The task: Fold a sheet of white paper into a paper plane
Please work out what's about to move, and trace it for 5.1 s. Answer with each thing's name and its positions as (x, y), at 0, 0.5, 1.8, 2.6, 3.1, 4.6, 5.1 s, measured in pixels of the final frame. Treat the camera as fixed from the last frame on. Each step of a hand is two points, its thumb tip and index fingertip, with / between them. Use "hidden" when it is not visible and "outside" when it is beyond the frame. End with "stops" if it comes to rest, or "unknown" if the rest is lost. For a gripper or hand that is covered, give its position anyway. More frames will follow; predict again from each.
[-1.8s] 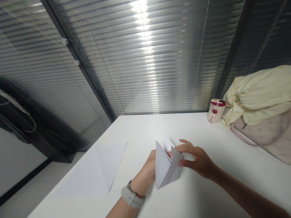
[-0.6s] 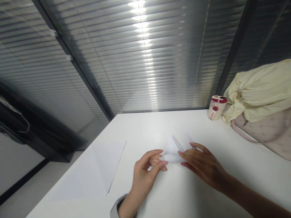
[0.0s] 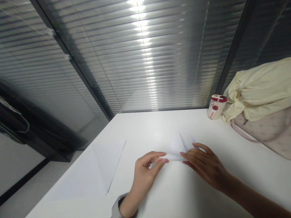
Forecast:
folded white printed paper: (178, 150) (184, 145) (189, 184) (187, 185) (188, 187) (191, 185) (192, 187)
left hand: (167, 160)/(166, 156) (176, 153)/(175, 159) (180, 160)/(176, 170) (181, 164)/(172, 173) (181, 163)/(169, 173) stops
right hand: (187, 162)/(181, 157) (181, 157)/(176, 155) (175, 147)/(172, 148) (176, 149)/(175, 150) (174, 151)/(175, 151) (173, 146)/(179, 151) (173, 144)/(180, 150)

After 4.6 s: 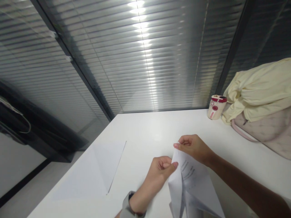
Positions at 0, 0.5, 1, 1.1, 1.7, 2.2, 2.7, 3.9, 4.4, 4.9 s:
folded white printed paper: (191, 185) (192, 186) (193, 187) (193, 187) (191, 186) (192, 187) (192, 183) (190, 181) (194, 178) (195, 170)
left hand: (181, 162)/(169, 173) (181, 161)/(171, 171) (181, 162)/(167, 173) (182, 163)/(166, 173) (181, 163)/(171, 175) (180, 162)/(164, 173) (182, 163)/(166, 173) (181, 164)/(168, 176) (183, 165)/(169, 176) (178, 166)/(176, 158)
right hand: (173, 146)/(179, 151) (173, 144)/(180, 150) (173, 158)/(174, 158) (173, 157)/(174, 157) (173, 147)/(172, 154) (173, 155)/(173, 157) (173, 152)/(173, 153) (176, 144)/(182, 152) (176, 144)/(175, 151) (179, 139)/(178, 142)

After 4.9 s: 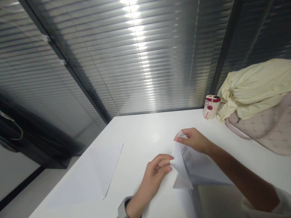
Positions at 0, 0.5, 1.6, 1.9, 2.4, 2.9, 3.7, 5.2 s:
folded white printed paper: (191, 170) (189, 171) (186, 167) (185, 165) (184, 175) (185, 176) (186, 173) (185, 164)
left hand: (174, 167)/(173, 159) (174, 164)/(171, 164) (173, 162)/(169, 160) (173, 161)/(169, 159) (172, 159)/(173, 160) (173, 159)/(173, 161) (174, 160)/(177, 162) (177, 167)/(175, 163)
right hand: (175, 140)/(175, 142) (173, 142)/(174, 144) (174, 139)/(173, 141) (174, 140)/(174, 138) (172, 143)/(170, 142) (173, 140)/(171, 141) (172, 147)/(175, 150) (174, 139)/(177, 142)

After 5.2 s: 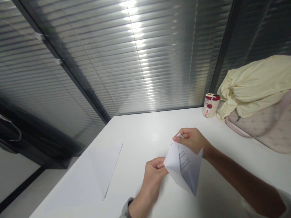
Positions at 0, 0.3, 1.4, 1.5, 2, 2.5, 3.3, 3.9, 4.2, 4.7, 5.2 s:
folded white printed paper: (184, 165) (183, 165) (172, 147) (170, 147) (171, 147) (172, 150) (177, 165) (167, 153) (169, 156) (181, 174) (182, 171)
left hand: (176, 167)/(174, 164) (177, 169)/(175, 165) (163, 157)/(154, 143) (157, 154)/(153, 147) (156, 153)/(153, 150) (158, 156)/(159, 153) (161, 154)/(164, 149) (172, 165)/(167, 152) (162, 158)/(166, 149) (164, 154)/(171, 151) (163, 150)/(168, 157)
right hand: (172, 138)/(175, 142) (172, 139)/(174, 143) (181, 131)/(176, 131) (179, 133)/(173, 132) (175, 159)/(178, 157) (179, 167)/(179, 165) (175, 140)/(177, 141) (180, 144)/(179, 141) (180, 149)/(181, 151) (179, 158)/(180, 158) (178, 156)/(181, 161)

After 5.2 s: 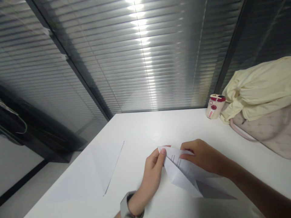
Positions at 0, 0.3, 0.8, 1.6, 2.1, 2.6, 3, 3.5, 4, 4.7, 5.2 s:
folded white printed paper: (184, 171) (180, 170) (177, 169) (177, 170) (175, 169) (181, 182) (183, 175) (182, 176) (181, 180) (181, 182) (181, 186)
left hand: (166, 149)/(171, 156) (165, 149)/(164, 163) (164, 148)/(163, 161) (165, 148)/(169, 149) (161, 147)/(167, 146) (169, 150)/(169, 150) (169, 146)/(169, 146) (169, 150)/(169, 151) (172, 152)/(171, 153) (170, 150)/(172, 154) (170, 149)/(172, 155)
right hand: (180, 156)/(184, 161) (180, 155)/(175, 154) (181, 155)/(172, 150) (182, 154)/(172, 150) (179, 156)/(169, 149) (180, 157)/(179, 151) (175, 159)/(176, 163) (174, 163)/(175, 163) (172, 166)/(174, 165) (174, 170)/(174, 167) (173, 172)/(174, 170)

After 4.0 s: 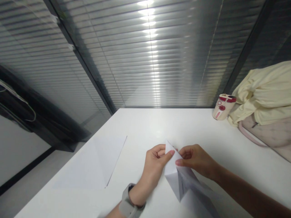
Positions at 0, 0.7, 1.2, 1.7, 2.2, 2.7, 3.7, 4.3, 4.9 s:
folded white printed paper: (184, 180) (185, 182) (184, 186) (183, 188) (183, 187) (184, 183) (187, 186) (186, 188) (186, 186)
left hand: (177, 151)/(175, 152) (174, 148)/(176, 153) (174, 148)/(175, 154) (170, 145)/(171, 150) (171, 146)/(170, 156) (174, 149)/(168, 161) (173, 148)/(171, 157) (169, 146)/(171, 151) (181, 156)/(176, 155)
right hand: (175, 165)/(178, 163) (177, 169)/(177, 165) (176, 171)/(177, 169) (176, 174)/(177, 170) (177, 173)/(178, 170) (177, 168)/(177, 166) (175, 169)/(182, 171) (176, 171)/(184, 172) (176, 169)/(185, 170)

